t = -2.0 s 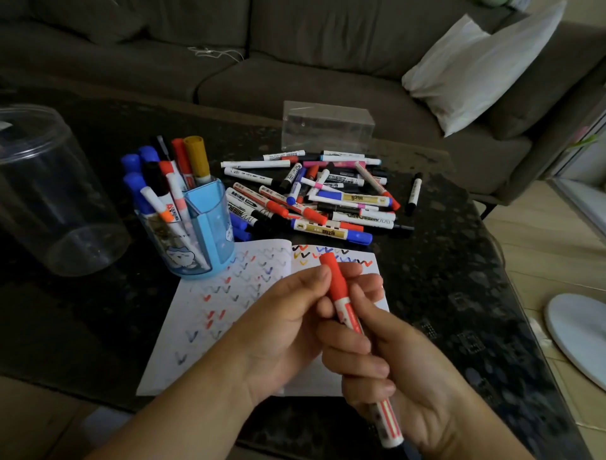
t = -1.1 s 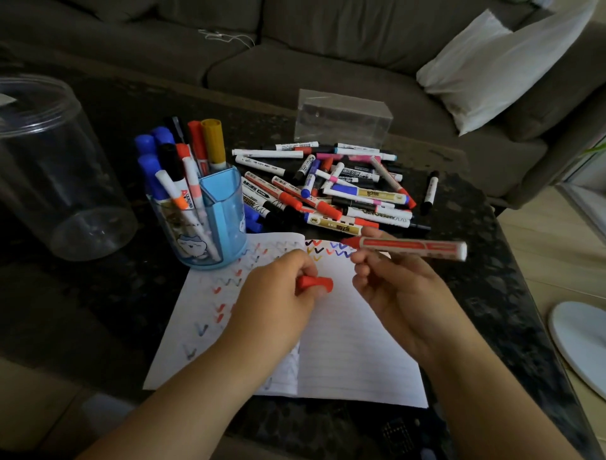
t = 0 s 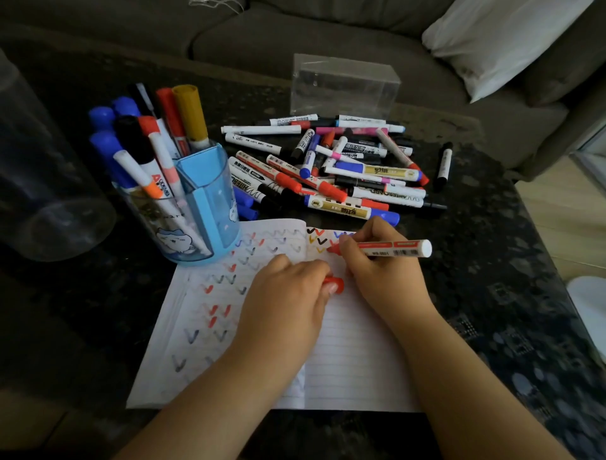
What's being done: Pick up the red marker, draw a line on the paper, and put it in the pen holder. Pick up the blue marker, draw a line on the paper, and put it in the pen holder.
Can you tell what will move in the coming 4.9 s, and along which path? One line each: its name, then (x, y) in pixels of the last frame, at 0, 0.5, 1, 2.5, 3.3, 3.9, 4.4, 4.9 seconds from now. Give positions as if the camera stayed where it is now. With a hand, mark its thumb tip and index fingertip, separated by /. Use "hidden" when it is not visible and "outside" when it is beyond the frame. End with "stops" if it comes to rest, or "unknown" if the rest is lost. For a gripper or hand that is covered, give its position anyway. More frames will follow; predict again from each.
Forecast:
red marker: (382, 248) (401, 245) (446, 234) (305, 232) (210, 130) (197, 193) stops
blue marker with gold label: (350, 210) (350, 210) (350, 210) (350, 210) (350, 210) (350, 210) (348, 209) (405, 238)
left hand: (336, 280)/(329, 285) (337, 269)/(338, 273) (317, 230)/(332, 241) (272, 214)/(264, 252) (171, 220)/(166, 174) (250, 223)/(253, 213) (324, 219)/(327, 205) (361, 221)/(370, 221)
right hand: (337, 236)/(352, 250) (358, 228)/(365, 245) (403, 211)/(406, 235) (314, 227)/(338, 239) (202, 119)/(205, 134) (336, 213)/(339, 193) (371, 218)/(375, 199) (433, 202)/(416, 189)

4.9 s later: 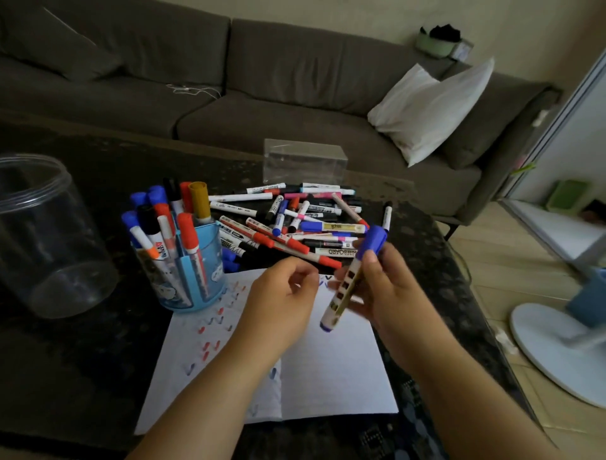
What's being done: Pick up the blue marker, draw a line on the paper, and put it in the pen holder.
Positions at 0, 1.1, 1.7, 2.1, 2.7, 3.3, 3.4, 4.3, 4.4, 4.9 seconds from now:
blue marker with gold label: (352, 278) (332, 294) (332, 365) (332, 326) (329, 379) (355, 336) (355, 316) (362, 268) (355, 271) (351, 271)
left hand: (316, 267)/(322, 267) (332, 279)/(343, 285) (322, 311)/(337, 324) (329, 307)/(329, 331) (312, 323)/(335, 331) (290, 305)/(288, 298) (293, 306)/(289, 299) (306, 317)/(300, 314) stops
right hand: (359, 252)/(348, 244) (336, 289)/(326, 302) (326, 331)/(314, 369) (354, 351)/(334, 319) (325, 342)/(315, 392) (345, 308)/(339, 284) (349, 288)/(339, 273) (320, 268)/(327, 276) (316, 272)/(326, 282) (314, 276)/(322, 286)

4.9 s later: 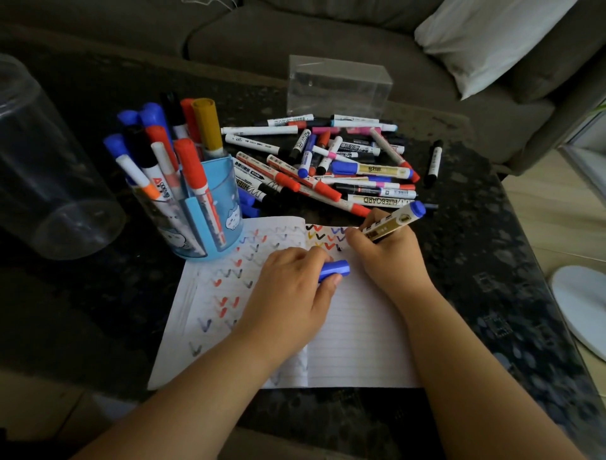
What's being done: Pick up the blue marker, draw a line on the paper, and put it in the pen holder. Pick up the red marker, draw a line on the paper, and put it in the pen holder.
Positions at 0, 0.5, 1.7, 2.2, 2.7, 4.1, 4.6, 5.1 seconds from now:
blue marker with gold label: (390, 223) (408, 219) (452, 412) (480, 417) (301, 386) (210, 190) stops
red marker: (334, 201) (334, 201) (334, 201) (334, 201) (334, 201) (334, 201) (338, 201) (402, 196)
left hand: (336, 272)/(326, 270) (337, 266)/(331, 259) (371, 459)/outside outside (243, 413)/(232, 441) (265, 273)/(272, 252) (315, 247)/(322, 234) (328, 236)/(336, 230)
right hand: (347, 227)/(357, 239) (364, 211)/(363, 221) outside/(418, 451) (539, 368)/outside (355, 370)/(351, 306) (308, 245)/(304, 215) (360, 205)/(362, 201) (402, 191)/(411, 185)

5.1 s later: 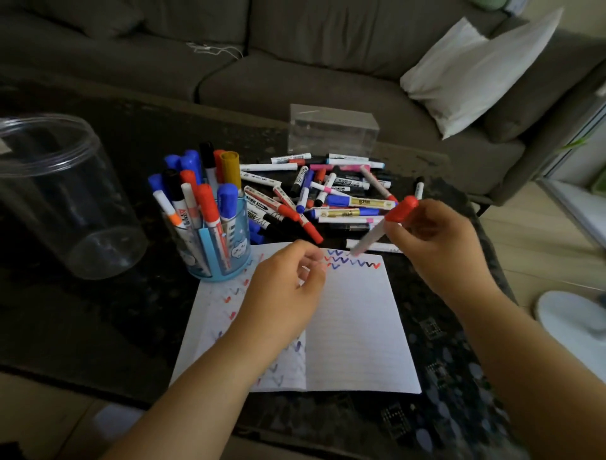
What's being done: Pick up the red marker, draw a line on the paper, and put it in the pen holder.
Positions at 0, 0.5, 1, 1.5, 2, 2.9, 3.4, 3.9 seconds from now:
red marker: (383, 227) (365, 354) (339, 300) (383, 322) (398, 256) (388, 262) (411, 258) (419, 279)
left hand: (324, 259)/(330, 254) (344, 266)/(367, 285) (337, 270)/(351, 288) (316, 260)/(320, 262) (346, 291)/(340, 289) (347, 296)/(341, 294) (337, 281)/(338, 276) (328, 285)/(338, 279)
right hand: (384, 223)/(391, 218) (352, 297)/(332, 323) (339, 296)/(329, 329) (375, 290)/(368, 266) (369, 236)/(355, 248) (353, 258)/(366, 271) (373, 240)/(380, 256) (378, 261)/(384, 280)

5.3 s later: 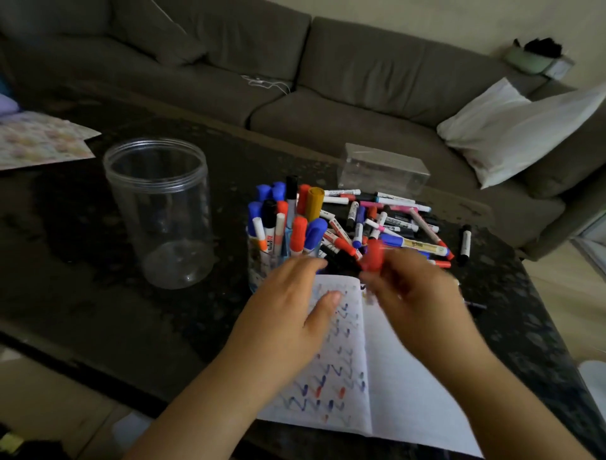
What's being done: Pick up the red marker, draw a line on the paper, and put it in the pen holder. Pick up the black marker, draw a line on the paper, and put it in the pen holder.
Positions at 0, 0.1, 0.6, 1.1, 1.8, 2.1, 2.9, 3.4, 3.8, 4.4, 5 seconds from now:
red marker: (371, 270) (385, 239) (318, 229) (310, 238) stops
black whiteboard marker: hidden hidden hidden hidden (436, 295) (490, 298) (415, 375) (437, 388) (477, 321) (468, 313) (462, 311)
left hand: (343, 284)/(336, 249) (330, 278)/(323, 234) (319, 275)/(316, 239) (338, 283)/(335, 257) (405, 298)/(402, 274) (410, 301)/(411, 286) (405, 290)/(424, 307) (383, 280)/(386, 285) (395, 319)/(397, 309) (412, 329)/(402, 317) (405, 327)/(399, 316)
right hand: (359, 275)/(358, 269) (377, 238)/(379, 239) (308, 224)/(312, 225) (376, 294)/(372, 279) (463, 308)/(459, 298) (499, 280)/(490, 277) (413, 308)/(397, 336) (432, 345)/(412, 358) (449, 307)/(442, 284) (424, 295)/(432, 310) (417, 300)/(431, 316)

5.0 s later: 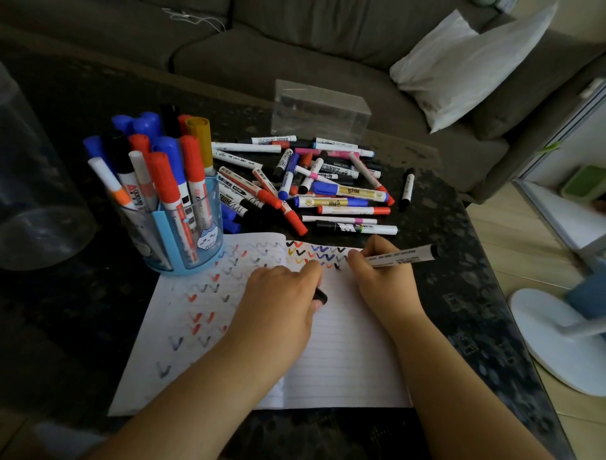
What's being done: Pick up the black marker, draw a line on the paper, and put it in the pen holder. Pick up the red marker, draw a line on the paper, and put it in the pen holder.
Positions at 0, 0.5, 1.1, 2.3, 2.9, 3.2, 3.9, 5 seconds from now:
black whiteboard marker: (396, 257) (418, 255) (418, 243) (285, 240) (241, 124) (191, 168) (179, 183) (179, 183)
red marker: (280, 201) (280, 201) (280, 201) (280, 201) (280, 201) (280, 201) (280, 201) (317, 303)
left hand: (328, 281)/(321, 270) (316, 260)/(319, 249) (308, 254)/(324, 242) (242, 239)/(247, 245) (185, 223)/(180, 202) (190, 228)/(180, 218) (242, 234)/(239, 228) (297, 241)/(319, 250)
right hand: (348, 251)/(362, 266) (367, 235)/(369, 250) (364, 223)/(367, 252) (300, 234)/(304, 268) (238, 118)/(226, 114) (177, 149)/(186, 163) (308, 234)/(317, 216) (309, 261)/(277, 281)

